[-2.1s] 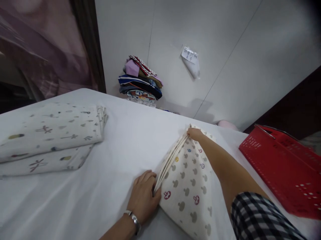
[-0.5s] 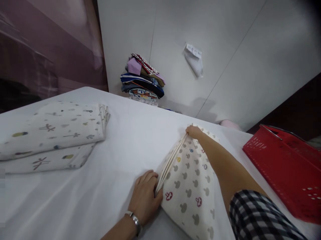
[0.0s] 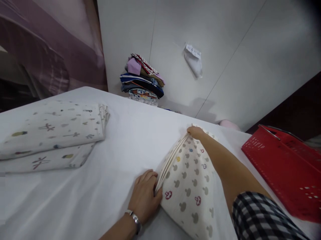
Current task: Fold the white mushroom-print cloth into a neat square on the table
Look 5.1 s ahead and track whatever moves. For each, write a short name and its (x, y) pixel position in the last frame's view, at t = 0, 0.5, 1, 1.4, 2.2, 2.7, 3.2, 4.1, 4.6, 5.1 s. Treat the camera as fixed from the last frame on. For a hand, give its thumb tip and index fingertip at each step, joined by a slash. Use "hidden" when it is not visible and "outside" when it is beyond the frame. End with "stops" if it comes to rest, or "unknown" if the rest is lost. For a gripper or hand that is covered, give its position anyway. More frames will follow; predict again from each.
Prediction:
white mushroom-print cloth: (191, 176) (191, 176) (191, 175) (192, 172) (194, 166) (192, 161) (190, 162) (184, 169) (181, 169) (180, 174)
left hand: (158, 188)/(159, 189) (158, 189)/(157, 191) (155, 189)/(155, 191) (156, 188)/(155, 192) (158, 187)/(156, 189) (161, 184)/(156, 186) (165, 184)/(156, 185) (149, 177)/(146, 171) (146, 179)/(143, 172) (166, 194)/(162, 172)

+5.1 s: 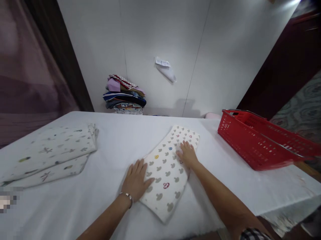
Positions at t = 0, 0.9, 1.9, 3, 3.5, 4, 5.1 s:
left hand: (152, 177)/(148, 164) (147, 185)/(146, 167) (150, 180)/(146, 166) (136, 170)/(135, 165) (136, 173)/(138, 167) stops
right hand: (177, 154)/(181, 146) (175, 130)/(179, 127) (185, 138)/(188, 135) (179, 138)/(176, 136) (173, 134)/(172, 135) (174, 134)/(174, 135) (173, 136)/(172, 137)

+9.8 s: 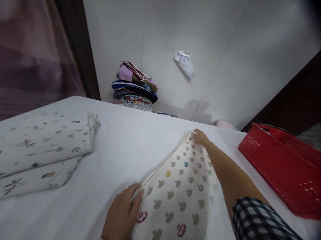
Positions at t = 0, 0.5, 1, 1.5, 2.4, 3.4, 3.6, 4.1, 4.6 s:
white mushroom-print cloth: (180, 188) (179, 187) (180, 186) (181, 183) (181, 183) (190, 188) (189, 186) (189, 185) (193, 201)
left hand: (141, 193)/(141, 188) (141, 194)/(140, 187) (141, 190)/(142, 186) (142, 188)/(142, 183) (142, 189)/(142, 186) (152, 181)/(149, 181) (150, 179)/(148, 180) (148, 178)/(147, 180) (126, 201)/(138, 191)

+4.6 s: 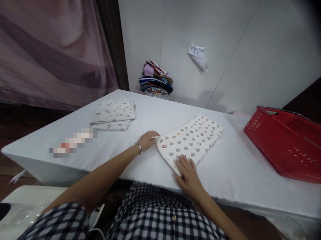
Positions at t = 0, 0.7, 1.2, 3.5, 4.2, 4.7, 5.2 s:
white mushroom-print cloth: (190, 141) (189, 141) (189, 141) (172, 152) (174, 149) (175, 149) (171, 147)
left hand: (154, 138)/(160, 136) (151, 145)/(163, 145) (154, 141)/(162, 142) unknown
right hand: (177, 175)/(175, 161) (192, 177)/(184, 163) (187, 168)/(180, 161) (213, 132)/(213, 137) (206, 125)/(205, 127) (207, 126)/(208, 124) (209, 127)/(210, 126)

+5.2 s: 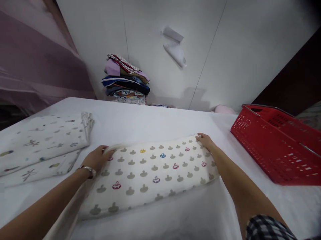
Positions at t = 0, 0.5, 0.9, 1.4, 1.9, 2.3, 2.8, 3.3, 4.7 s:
right hand: (196, 137)/(197, 134) (188, 139)/(185, 139) (187, 137)/(185, 138) (187, 139)/(183, 138) (189, 142)/(186, 144) (188, 142)/(185, 142) (185, 139)/(184, 141) (184, 140)/(184, 140) (197, 138)/(198, 140)

